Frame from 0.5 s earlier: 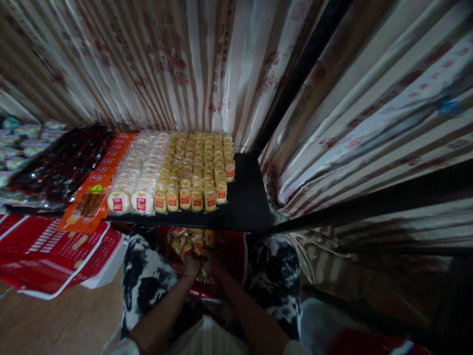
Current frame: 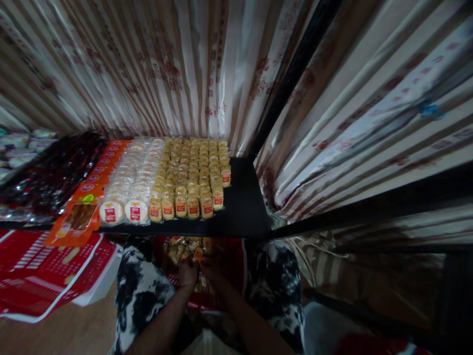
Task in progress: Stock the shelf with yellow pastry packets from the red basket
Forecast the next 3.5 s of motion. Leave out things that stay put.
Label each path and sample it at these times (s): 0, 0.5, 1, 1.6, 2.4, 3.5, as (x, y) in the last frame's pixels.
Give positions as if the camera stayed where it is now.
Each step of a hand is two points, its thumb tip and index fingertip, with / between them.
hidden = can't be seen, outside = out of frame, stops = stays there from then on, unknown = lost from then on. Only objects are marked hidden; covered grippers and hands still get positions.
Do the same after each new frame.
yellow pastry packet: (197, 256) (202, 259) (208, 259) (232, 234) (230, 184) (228, 185)
left hand: (195, 260)/(195, 260) (196, 262)/(197, 259) (203, 261)/(209, 255) (227, 239)/(226, 219) (240, 201)/(234, 189) unknown
right hand: (196, 263)/(194, 262) (204, 267)/(197, 262) (220, 264)/(215, 255) (235, 242)/(233, 236) (235, 193)/(232, 187) (234, 194)/(231, 188)

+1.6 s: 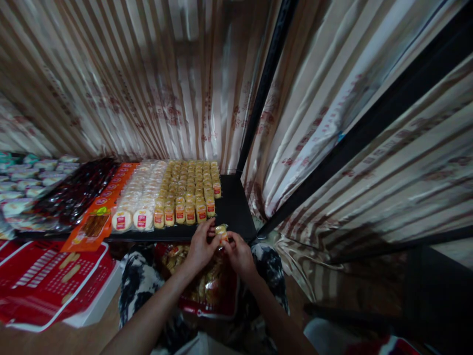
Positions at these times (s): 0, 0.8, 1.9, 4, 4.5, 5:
yellow pastry packet: (222, 234) (220, 195) stops
left hand: (217, 235)/(216, 220) (228, 207)/(224, 199) unknown
right hand: (224, 240)/(223, 237) (224, 202)/(222, 198) (225, 203)/(221, 199) (212, 260)/(208, 256) unknown

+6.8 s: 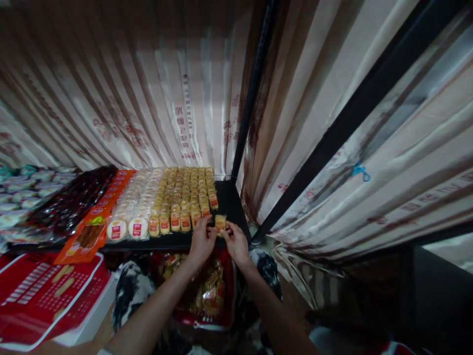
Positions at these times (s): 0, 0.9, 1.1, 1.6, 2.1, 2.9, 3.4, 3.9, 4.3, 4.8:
yellow pastry packet: (220, 225) (215, 206) stops
yellow pastry packet: hidden hidden hidden hidden hidden hidden hidden (197, 279) (202, 269) (214, 259)
left hand: (216, 229)/(215, 217) (222, 221)/(218, 213) (223, 218)/(220, 211) (221, 219)/(219, 211) (204, 262)/(211, 258) (176, 274)/(172, 271) (193, 282)/(192, 269) (191, 265)/(192, 263) (199, 268)/(199, 254) (210, 256)/(207, 249)
right hand: (222, 230)/(223, 223) (219, 211)/(219, 204) (219, 211)/(218, 204) (220, 213)/(217, 207) (217, 233)/(215, 228) (190, 293)/(186, 294) (196, 283)/(192, 287) (201, 270)/(194, 274) (206, 271)/(206, 266) (222, 252)/(211, 260)

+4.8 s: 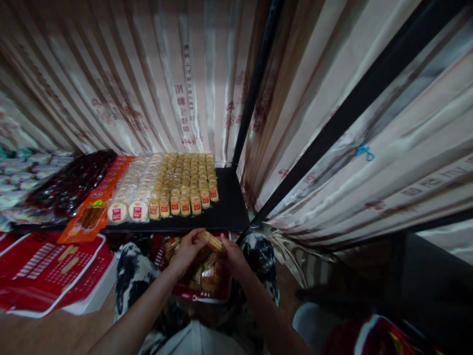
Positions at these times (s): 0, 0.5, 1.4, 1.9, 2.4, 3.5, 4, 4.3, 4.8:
yellow pastry packet: (213, 242) (213, 239) (216, 197) stops
left hand: (210, 237)/(206, 231) (214, 227)/(211, 228) (218, 216)/(218, 209) (215, 213)/(216, 203) (216, 214)/(215, 204) (183, 250)/(184, 250) unknown
right hand: (221, 234)/(211, 241) (217, 236)/(214, 230) (221, 199)/(220, 194) (217, 200)/(217, 193) (216, 201)/(217, 197) (196, 257)/(190, 253) unknown

